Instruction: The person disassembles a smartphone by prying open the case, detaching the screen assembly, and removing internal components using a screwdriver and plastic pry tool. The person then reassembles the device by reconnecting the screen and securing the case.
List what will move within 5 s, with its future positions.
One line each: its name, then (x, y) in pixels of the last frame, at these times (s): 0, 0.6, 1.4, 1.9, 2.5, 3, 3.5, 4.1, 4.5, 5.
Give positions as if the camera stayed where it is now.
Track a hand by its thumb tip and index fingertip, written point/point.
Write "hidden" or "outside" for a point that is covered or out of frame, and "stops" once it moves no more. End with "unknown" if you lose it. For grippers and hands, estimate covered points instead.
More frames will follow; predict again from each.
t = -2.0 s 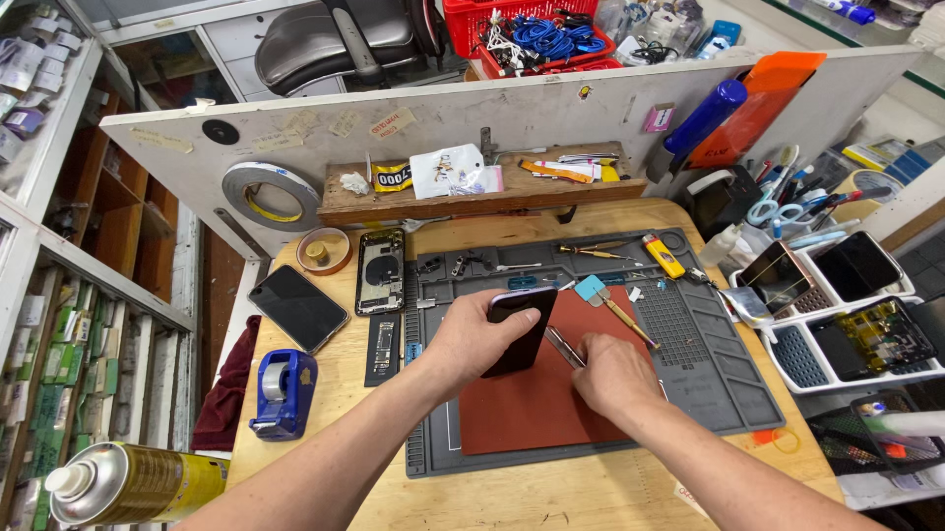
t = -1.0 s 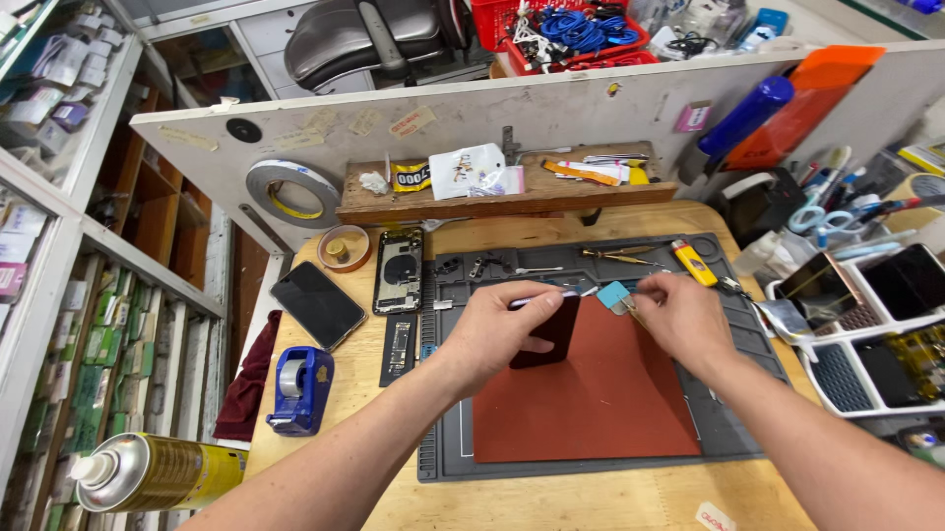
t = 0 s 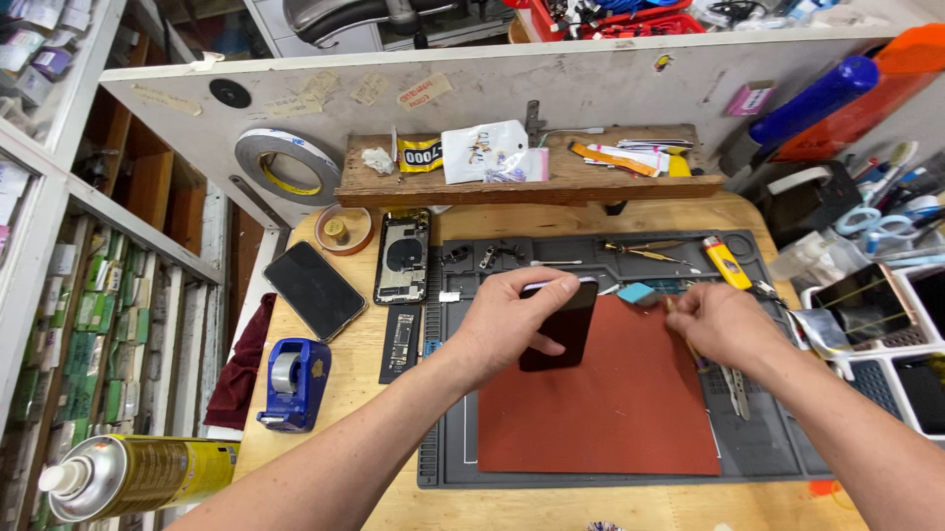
smartphone with black screen and lilac frame: (558, 324) (562, 333) (561, 331) (575, 330) (576, 327) (584, 338) (592, 358) stops
gold precision screwdriver with purple cap: (679, 320) (727, 330) (711, 349) (732, 365) stops
left hand: (572, 282)/(581, 287) (575, 291)/(584, 295) (576, 285)/(581, 294) (597, 290)/(602, 296) (591, 287)/(597, 297) (593, 280)/(596, 283) (604, 298)/(605, 306) (589, 302)/(599, 316) (584, 297)/(605, 314) (578, 291)/(603, 308)
right hand: (669, 321)/(684, 318) (732, 315)/(715, 324) (696, 354)/(707, 327) (638, 283)/(634, 249) (643, 256)/(643, 245) (647, 263)/(649, 250) (634, 308)/(613, 315) (619, 301)/(606, 333) (624, 296)/(605, 323) (626, 300)/(604, 319)

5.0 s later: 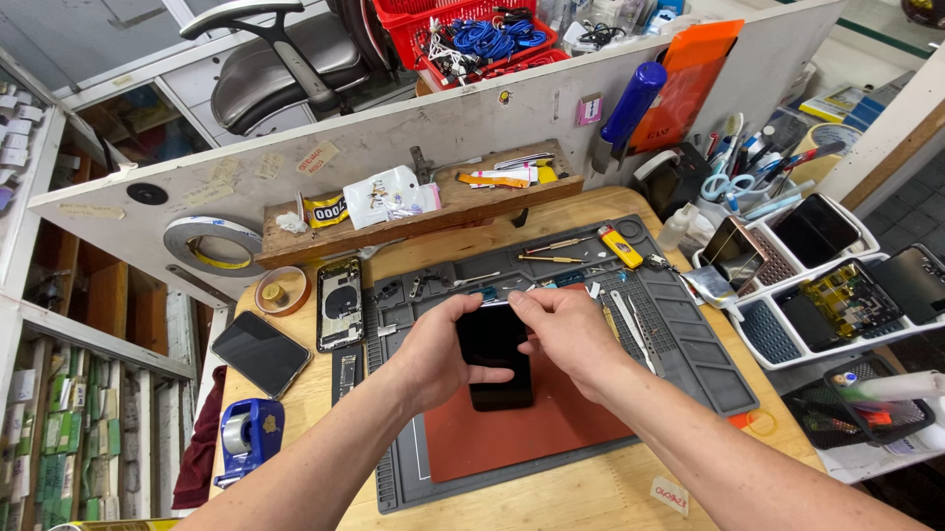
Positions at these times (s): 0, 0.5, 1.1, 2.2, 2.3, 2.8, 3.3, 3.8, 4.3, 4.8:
light blue pry tool with metal blade: (542, 298) (542, 298) (542, 298) (521, 305) (518, 306) (518, 315) (523, 312) (518, 318) (515, 318) (515, 307)
left hand: (473, 298)/(502, 308) (478, 300)/(500, 319) (493, 335)/(500, 331) (487, 371)/(472, 335) (493, 390)/(472, 344) (479, 400)/(479, 347) (483, 399)/(484, 333) stops
right hand: (514, 296)/(504, 317) (508, 305)/(500, 320) (519, 324)/(507, 320) (527, 309)/(523, 296) (524, 308)/(521, 299) (522, 318)/(519, 308) (524, 313)/(522, 303) (521, 320)/(518, 309) (522, 323)/(517, 311) (522, 313)/(519, 303)

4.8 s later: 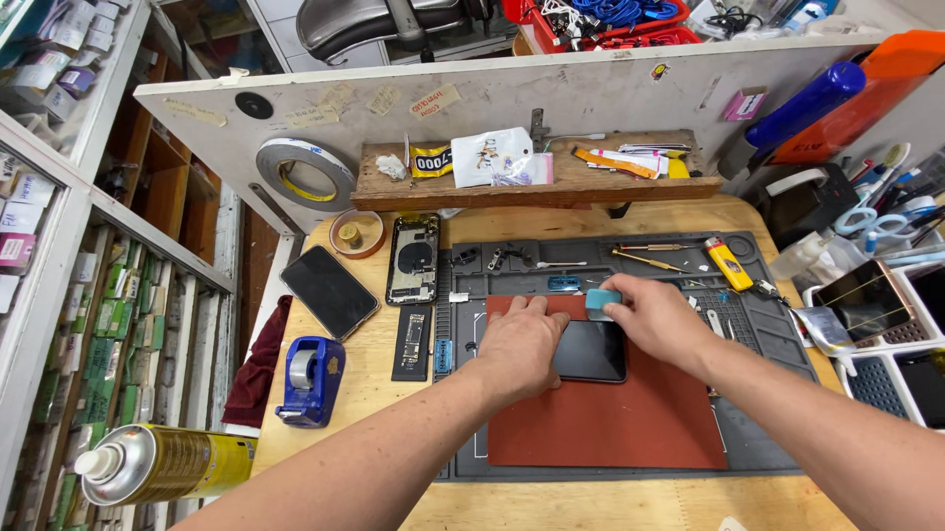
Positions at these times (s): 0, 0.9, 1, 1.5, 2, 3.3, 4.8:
smartphone with black screen and lilac frame: (573, 350) (575, 353) (573, 352) (567, 351) (561, 348) (573, 354) (586, 336)
light blue pry tool with metal blade: (601, 302) (582, 309) (582, 318) (577, 318) (540, 298) (605, 306) (627, 303)
left hand: (553, 388)/(562, 323) (554, 390)/(551, 329) (553, 390)/(549, 332) (530, 384)/(517, 329) (525, 384)/(508, 330) (553, 392)/(548, 322) (583, 345)/(573, 316)
right hand: (608, 309)/(604, 298) (585, 320)/(583, 305) (589, 324)/(586, 310) (584, 324)/(584, 314) (541, 305)/(543, 296) (605, 315)/(602, 298) (627, 315)/(621, 308)

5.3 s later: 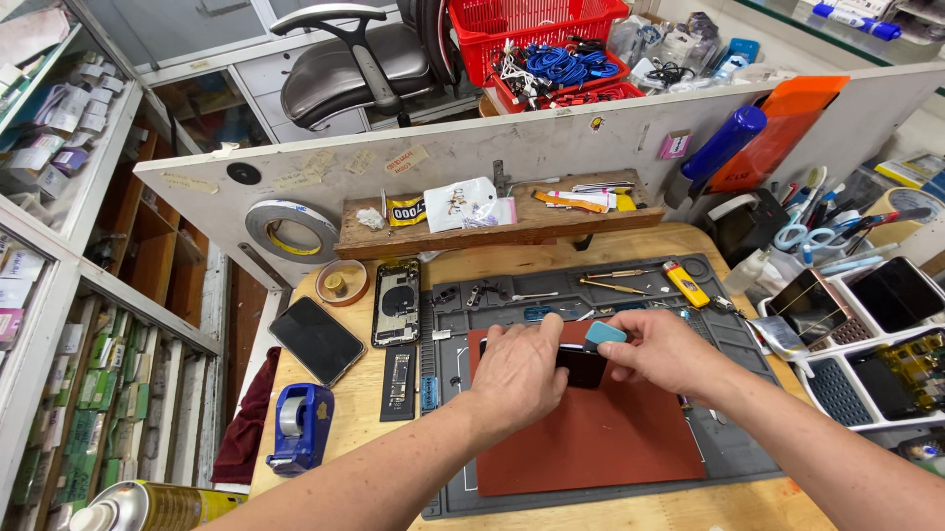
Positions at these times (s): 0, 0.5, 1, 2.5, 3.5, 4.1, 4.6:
smartphone with black screen and lilac frame: (561, 364) (565, 358) (559, 390) (534, 390) (553, 396) (526, 375) (563, 365)
light blue pry tool with metal blade: (604, 336) (673, 289) (595, 347) (539, 352) (544, 338) (615, 358) (621, 360)
left hand: (559, 374)/(548, 350) (567, 339)/(560, 335) (516, 341)/(550, 361) (500, 342)/(532, 360) (504, 341)/(534, 357) (478, 329)/(500, 340) (557, 345)/(575, 338)
right hand: (601, 350)/(598, 352) (656, 301)/(651, 304) (595, 355)/(593, 344) (551, 363)/(547, 347) (545, 351)/(539, 351) (614, 354)/(621, 332) (573, 341)/(557, 357)

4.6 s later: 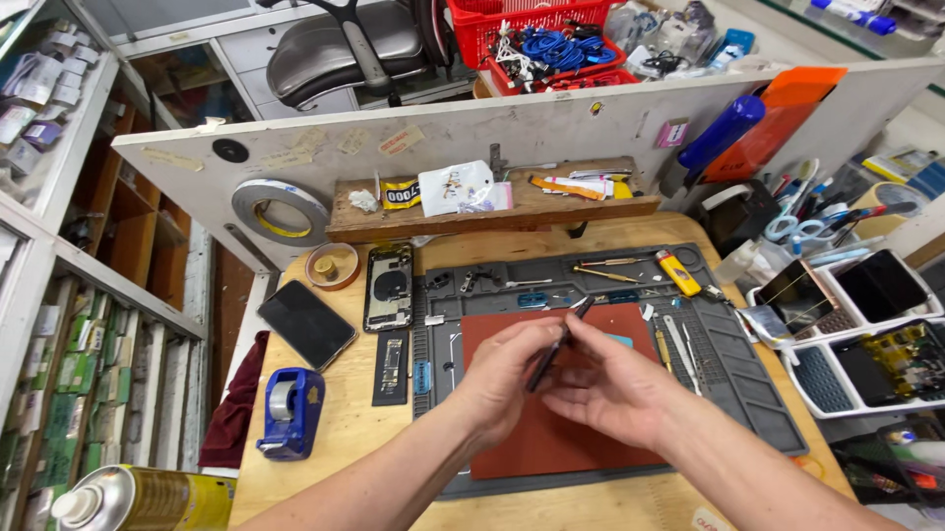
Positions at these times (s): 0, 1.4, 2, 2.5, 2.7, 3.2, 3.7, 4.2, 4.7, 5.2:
smartphone with black screen and lilac frame: (555, 347) (528, 354) (523, 355) (545, 370) (549, 369) (541, 377) (541, 382) (543, 384) (543, 385) (538, 392)
left hand: (549, 327)/(567, 321) (526, 316)/(528, 304) (491, 315)/(534, 325) (506, 357)/(511, 353) (505, 369)/(505, 376) (489, 354)/(483, 345) (488, 361)/(483, 357) (487, 360)/(482, 362) (486, 361)/(482, 363) (486, 354)/(476, 310)
right hand: (564, 323)/(548, 340) (523, 359)/(527, 335) (559, 336)/(537, 342) (580, 340)/(554, 342) (571, 336)/(555, 342) (560, 346)/(548, 346) (566, 343)/(554, 356) (568, 359)/(553, 356) (569, 366)/(561, 356) (562, 378)/(562, 358)

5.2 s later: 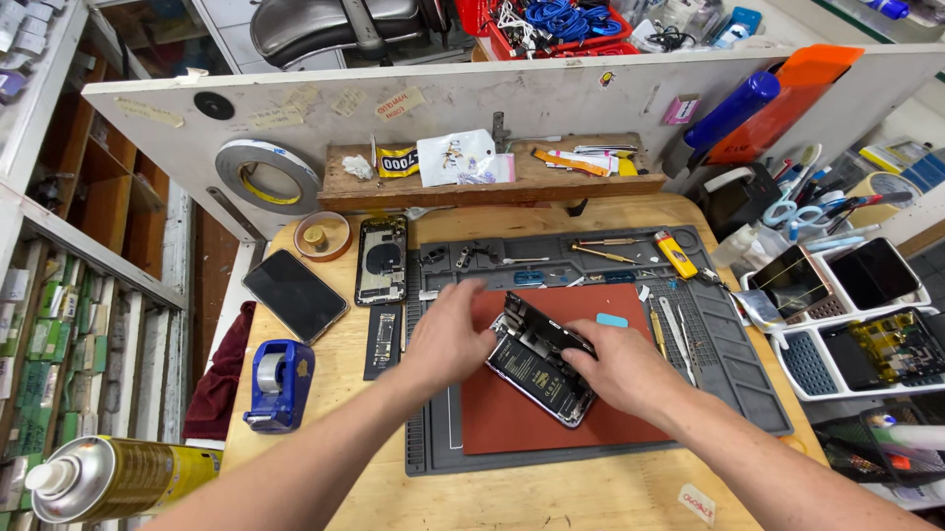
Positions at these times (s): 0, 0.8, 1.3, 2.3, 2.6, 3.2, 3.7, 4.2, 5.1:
smartphone with black screen and lilac frame: (540, 369) (528, 353) (528, 324) stops
gold precision screwdriver with purple cap: (659, 333) (659, 333) (659, 333) (660, 333) (679, 313) (677, 290) (627, 298) (653, 326) (667, 342)
light blue pry tool with metal blade: (611, 323) (611, 323) (611, 323) (611, 323) (611, 323) (611, 323) (611, 323) (629, 341) (635, 344)
left hand: (488, 329)/(480, 284) (499, 314)/(500, 312) (483, 305)/(490, 289) (473, 300)/(486, 281) (497, 280)/(496, 294) (492, 276)/(490, 289) (492, 273)/(491, 286) (487, 269)/(482, 284) (486, 269)/(479, 283)
right hand: (566, 356)/(565, 335) (568, 406)/(593, 402) (586, 342)/(603, 345) (659, 343)/(664, 347) (672, 319)/(679, 312) (650, 294)/(655, 291) (616, 307)/(626, 297) (629, 333)/(645, 328) (651, 310)/(665, 306)

